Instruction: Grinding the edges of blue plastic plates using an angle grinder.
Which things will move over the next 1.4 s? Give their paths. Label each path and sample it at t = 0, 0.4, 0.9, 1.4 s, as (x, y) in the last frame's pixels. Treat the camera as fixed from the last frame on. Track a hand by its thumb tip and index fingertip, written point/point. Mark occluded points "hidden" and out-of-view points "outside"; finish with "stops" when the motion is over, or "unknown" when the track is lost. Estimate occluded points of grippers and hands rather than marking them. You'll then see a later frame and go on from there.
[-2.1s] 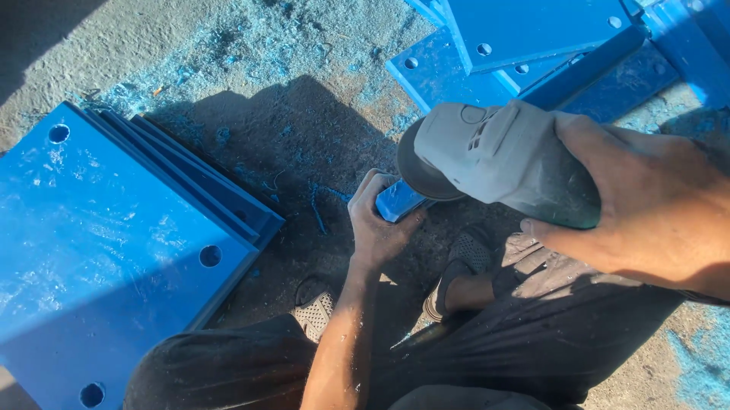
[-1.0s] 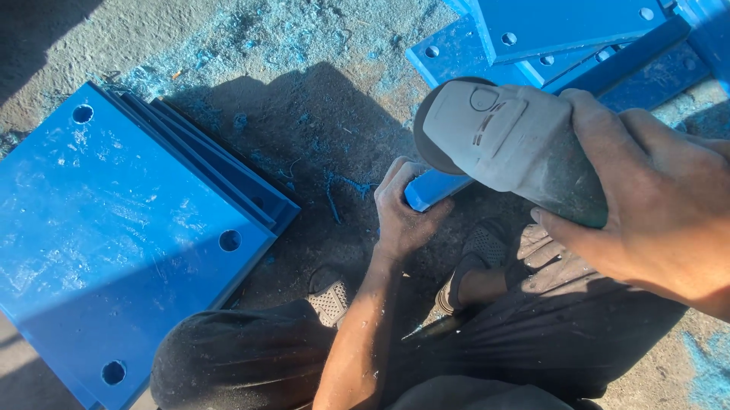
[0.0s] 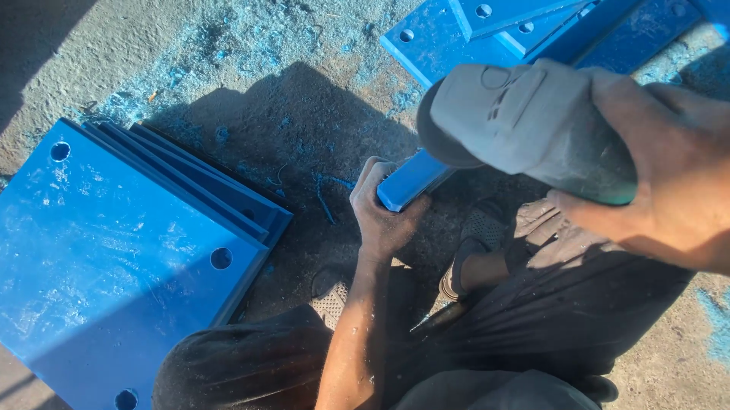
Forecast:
gray and green angle grinder: (559, 131) (574, 126) (600, 82) (624, 78)
blue plastic plate with corner holes: (443, 167) (448, 163) (477, 142) (483, 138)
right hand: (589, 170)/(614, 60) (581, 192)/(597, 71) (592, 165)/(637, 40) (616, 145)/(676, 41)

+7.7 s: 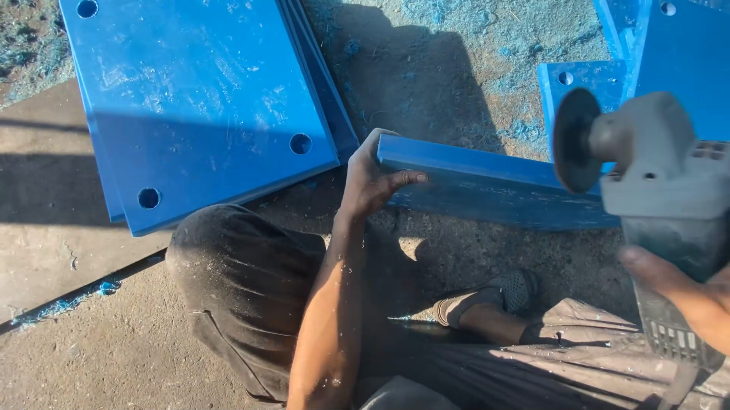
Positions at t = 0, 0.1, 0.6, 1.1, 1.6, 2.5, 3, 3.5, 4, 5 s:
gray and green angle grinder: (667, 216) (584, 200) (526, 179) outside outside (543, 142) outside outside outside outside
blue plastic plate with corner holes: (525, 191) (507, 194) (582, 187) (536, 200) (527, 203) (560, 204) (557, 208) (513, 222) (702, 187) (567, 185)
left hand: (425, 178)/(402, 143) (428, 177)/(408, 145) (431, 176)/(414, 152) (416, 172)/(406, 155) (416, 175)/(401, 164) (423, 186)/(401, 170) (414, 196)/(395, 171) (408, 207)/(384, 187) (670, 175)/(713, 88) (471, 190)/(432, 115)
right hand: (668, 260)/(670, 239) (557, 237)/(610, 172) (511, 229)/(552, 151) outside outside (518, 148)/(538, 129) outside outside outside outside

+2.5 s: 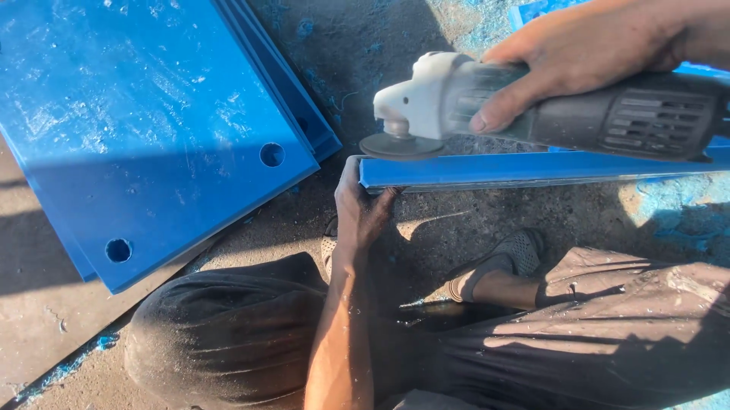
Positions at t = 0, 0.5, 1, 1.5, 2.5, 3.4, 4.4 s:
gray and green angle grinder: (525, 108) outside outside outside outside (564, 144) outside
blue plastic plate with corner holes: (553, 173) (549, 173) (504, 192) (714, 142) (563, 161) (504, 186) (533, 164)
left hand: (405, 179)/(378, 164) (398, 191)/(372, 167) (393, 204)/(364, 185) (677, 134)/outside (461, 189)/(401, 117) (427, 169)/(388, 141) (419, 167)/(390, 142)
right hand: (500, 122)/(516, 92) outside outside outside outside (552, 231)/(598, 114) (729, 242)/outside

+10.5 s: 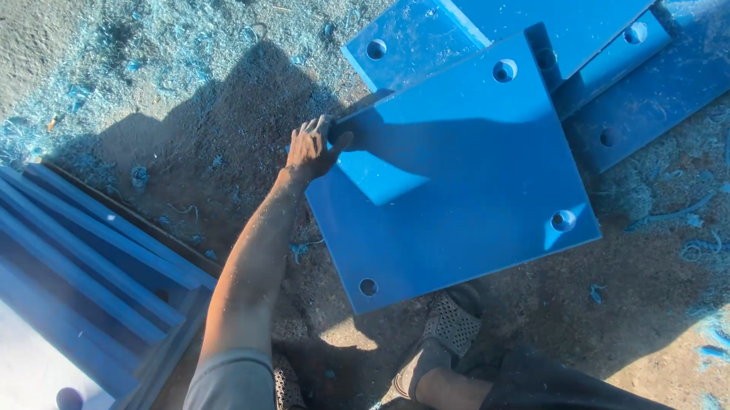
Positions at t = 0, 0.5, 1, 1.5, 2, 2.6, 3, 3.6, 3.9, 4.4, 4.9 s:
blue plastic plate with corner holes: (451, 177) (422, 179) (395, 286) (395, 349) (383, 379) (373, 375) (382, 371) (382, 378) (399, 364) (428, 355) (414, 356)
left hand: (350, 137)/(332, 124) (379, 135)/(334, 127) (327, 316)/(277, 291) outside/(261, 407) outside/(276, 397) outside/(280, 399) outside/(283, 406) outside outside/(289, 409) outside outside

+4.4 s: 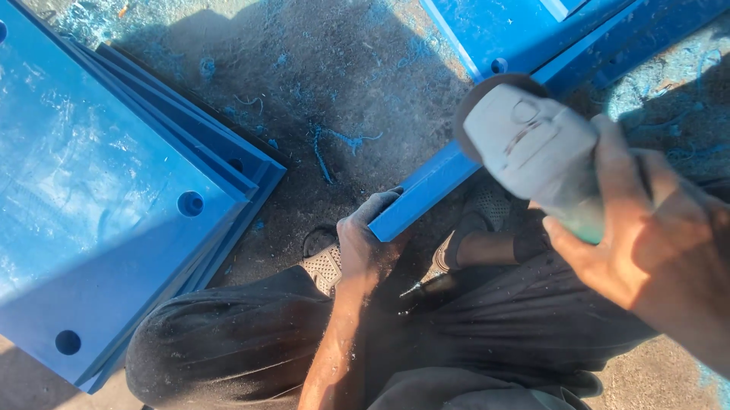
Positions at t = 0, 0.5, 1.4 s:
gray and green angle grinder: (553, 171) (530, 201) (600, 153)
blue plastic plate with corner holes: (530, 97) (511, 116) (514, 125)
right hand: (557, 227)/(601, 122) (535, 238)/(573, 138) (588, 207)/(636, 120)

